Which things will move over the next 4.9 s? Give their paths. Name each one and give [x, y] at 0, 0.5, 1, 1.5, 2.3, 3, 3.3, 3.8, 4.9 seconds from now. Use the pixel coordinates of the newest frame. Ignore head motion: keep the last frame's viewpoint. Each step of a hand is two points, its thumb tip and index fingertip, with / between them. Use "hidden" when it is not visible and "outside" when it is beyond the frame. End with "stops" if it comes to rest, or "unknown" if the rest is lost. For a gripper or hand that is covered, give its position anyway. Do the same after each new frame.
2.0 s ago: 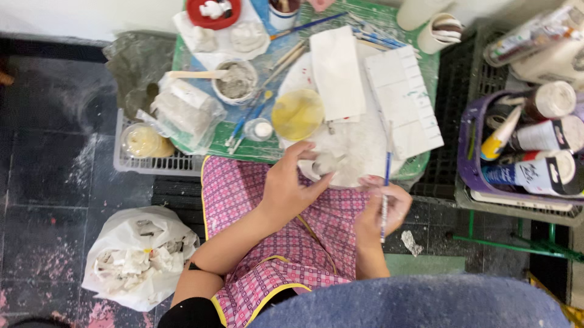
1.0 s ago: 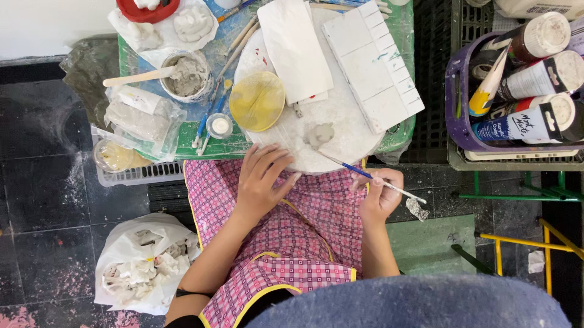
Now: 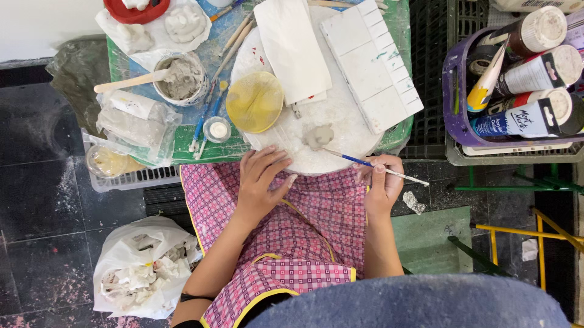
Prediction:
blue and white paintbrush: [375, 166] [373, 175] [375, 174] [387, 168] [391, 168] [385, 160] [387, 162] [392, 174] [406, 181]
left hand: [292, 177]/[288, 162] [295, 178]/[291, 162] [297, 179]/[293, 163] [297, 180]/[293, 164] [297, 181]/[293, 164] [297, 179]/[293, 163] [297, 180]/[294, 164] [300, 182]/[297, 165] [264, 187]/[263, 185]
right hand: [380, 165]/[376, 163] [373, 175]/[372, 172] [371, 170]/[369, 166] [384, 162]/[380, 159] [393, 164]/[388, 162] [392, 158]/[384, 157] [396, 158]/[387, 159] [396, 173]/[390, 167] [413, 182]/[408, 175]

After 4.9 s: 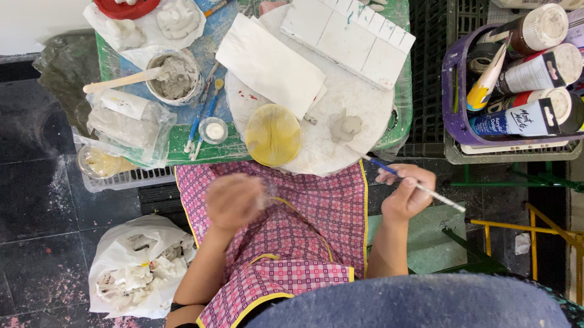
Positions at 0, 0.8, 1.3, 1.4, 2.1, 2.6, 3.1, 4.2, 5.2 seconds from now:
blue and white paintbrush: [403, 179] [302, 169] [306, 170] [304, 170] [189, 173] [182, 177] [182, 176] [199, 178] [197, 183]
small grey clay figure: [345, 127] [345, 127] [345, 127] [345, 127] [345, 127] [345, 127] [345, 127] [307, 130] [261, 76]
small clear spray bottle: [214, 130] [207, 160] [309, 194] [309, 195] [367, 170] [357, 177] [365, 176] [353, 176] [324, 136]
white paper towel: [270, 66] [270, 66] [270, 66] [270, 66] [270, 66] [270, 66] [270, 66] [297, 37] [349, 67]
round yellow container: [273, 135] [273, 135] [273, 135] [273, 135] [273, 135] [273, 135] [273, 135] [249, 87] [298, 17]
white rectangular palette: [348, 36] [348, 36] [348, 36] [348, 36] [348, 36] [348, 36] [348, 36] [377, 71] [321, 159]
left hand: [261, 187]/[260, 184] [226, 160]/[202, 142] [281, 178]/[285, 163] [287, 171]/[296, 161] [173, 166]/[183, 166] [166, 170]/[175, 170] [167, 171]/[176, 171] [192, 173]/[199, 173] [189, 176]/[197, 177]
right hand: [410, 180]/[405, 172] [282, 203]/[292, 181] [303, 213]/[300, 176] [303, 216]/[300, 179] [360, 161]/[371, 146] [344, 170]/[360, 159] [352, 166]/[371, 160] [338, 176]/[358, 150] [309, 141]/[317, 103]

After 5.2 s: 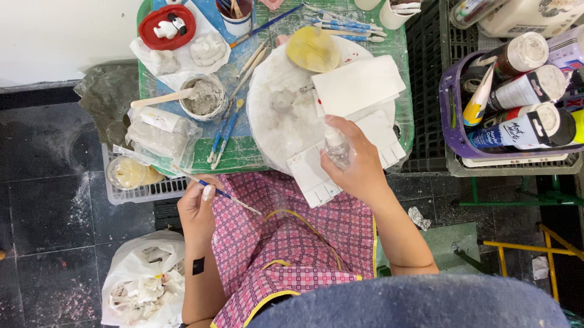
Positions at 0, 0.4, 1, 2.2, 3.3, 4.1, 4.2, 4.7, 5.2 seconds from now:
blue and white paintbrush: [219, 192] [219, 191] [210, 150] [217, 186] [232, 141] [245, 181] [286, 177] [338, 122] outside
small grey clay figure: [283, 98] [283, 98] [293, 74] [344, 64] stops
small clear spray bottle: [337, 148] [362, 134] [388, 131] [390, 106] [404, 184] [374, 198] [363, 206] [363, 193] outside
white paper towel: [358, 87] [358, 87] [351, 109] [323, 148] stops
round yellow container: [313, 49] [313, 49] [349, 59] [373, 122] stops
white rectangular palette: [342, 162] [342, 162] [305, 162] [264, 95] stops
left hand: [213, 186]/[219, 187] [217, 187]/[225, 188] [215, 149]/[226, 157] [210, 183]/[220, 187] [243, 154]/[236, 156] [245, 162]/[245, 166] [289, 158]/[286, 163] [339, 120]/[340, 132] [198, 113]/[193, 102]
right hand: [322, 152]/[331, 118] [346, 141]/[372, 99] [369, 137]/[392, 98] [379, 108]/[377, 90] [398, 174]/[421, 161] [352, 196]/[367, 184] [341, 199]/[356, 194] [350, 201]/[351, 182] outside

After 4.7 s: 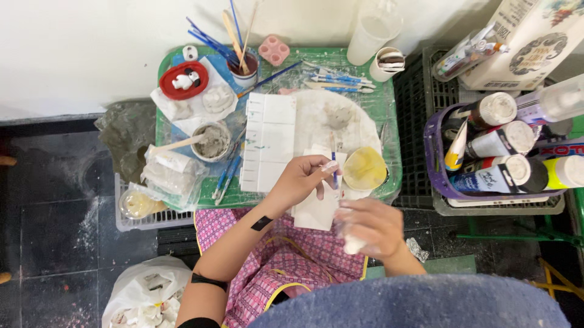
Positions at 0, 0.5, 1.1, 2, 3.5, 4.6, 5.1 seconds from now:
blue and white paintbrush: [334, 169] [428, 7] hidden hidden hidden hidden hidden
small clear spray bottle: [354, 235] [466, 10] [419, 86] [423, 182] [332, 193] [369, 214] [374, 210]
white paper towel: [317, 202] [317, 202] [317, 202] [317, 202] [309, 174] [334, 180] [351, 173]
flat wooden stick: [179, 144] [179, 144] [178, 142] [193, 131] stops
left hand: [334, 167]/[336, 177] [211, 157]/[207, 148] [175, 140]/[176, 141] [239, 155]/[208, 135] [304, 183]/[300, 165] [311, 188]/[310, 182] [337, 196]/[348, 189]
right hand: [344, 242]/[344, 225] [436, 11]/outside [400, 71]/[426, 58] [412, 165]/[433, 159] [321, 194]/[326, 177] [352, 206]/[362, 193] [365, 196]/[374, 187]

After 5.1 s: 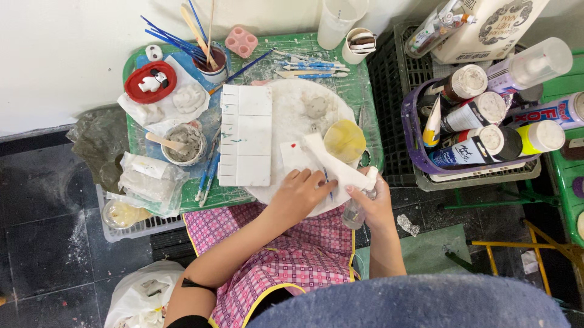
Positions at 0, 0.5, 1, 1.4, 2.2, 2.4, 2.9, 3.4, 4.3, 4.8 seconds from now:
small clear spray bottle: [359, 200] [368, 200] [373, 195] [374, 196] [372, 196] [369, 196] [253, 127] [171, 88] [467, 98] hidden
white paper towel: [333, 166] [330, 179] [337, 171] [337, 176] [335, 172] [324, 170] [221, 143] [173, 133] [414, 80] [478, 27]
thin blue brush: [329, 192] [300, 168] [166, 167] [174, 166] stops
left hand: [320, 192]/[330, 184] [283, 198]/[289, 189] [162, 167]/[160, 164] [232, 191]/[201, 191] [296, 208]/[294, 204] [284, 211]/[283, 206] [215, 198]/[206, 200] [204, 180]/[196, 183] [374, 98]/[383, 67] [438, 69]/[456, 48]
right hand: [348, 188]/[356, 178] [358, 182]/[366, 173] [366, 173]/[374, 165] [366, 179]/[376, 170] [358, 186]/[371, 181] [351, 187]/[364, 183] [239, 138]/[242, 122] [163, 106]/[162, 81] [437, 91]/[465, 85] [501, 27]/[528, 6]

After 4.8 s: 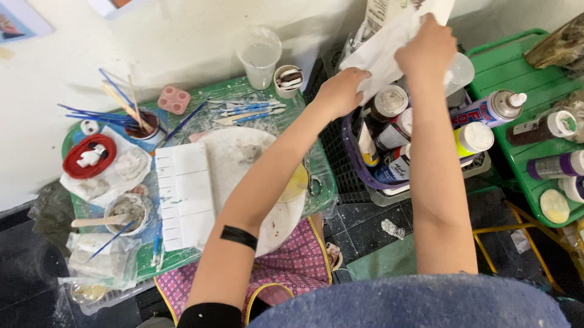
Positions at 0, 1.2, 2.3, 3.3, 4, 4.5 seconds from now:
small grey clay figure: [248, 153] [248, 153] [230, 164] [196, 226] [218, 205] [236, 198]
small clear spray bottle: hidden [326, 192] [314, 216] [269, 224] [275, 222] [268, 221]
white paper towel: [388, 50] [355, 97] stops
left hand: [361, 94]/[371, 73] [186, 255]/[185, 243] [241, 179]/[221, 140] [210, 241]/[199, 197] [227, 222]/[227, 185] [244, 213]/[245, 179]
right hand: [407, 48]/[424, 27] [307, 187]/[320, 178] [294, 206]/[303, 199] [253, 214]/[260, 214] [264, 218]/[269, 210] [256, 217]/[260, 201]

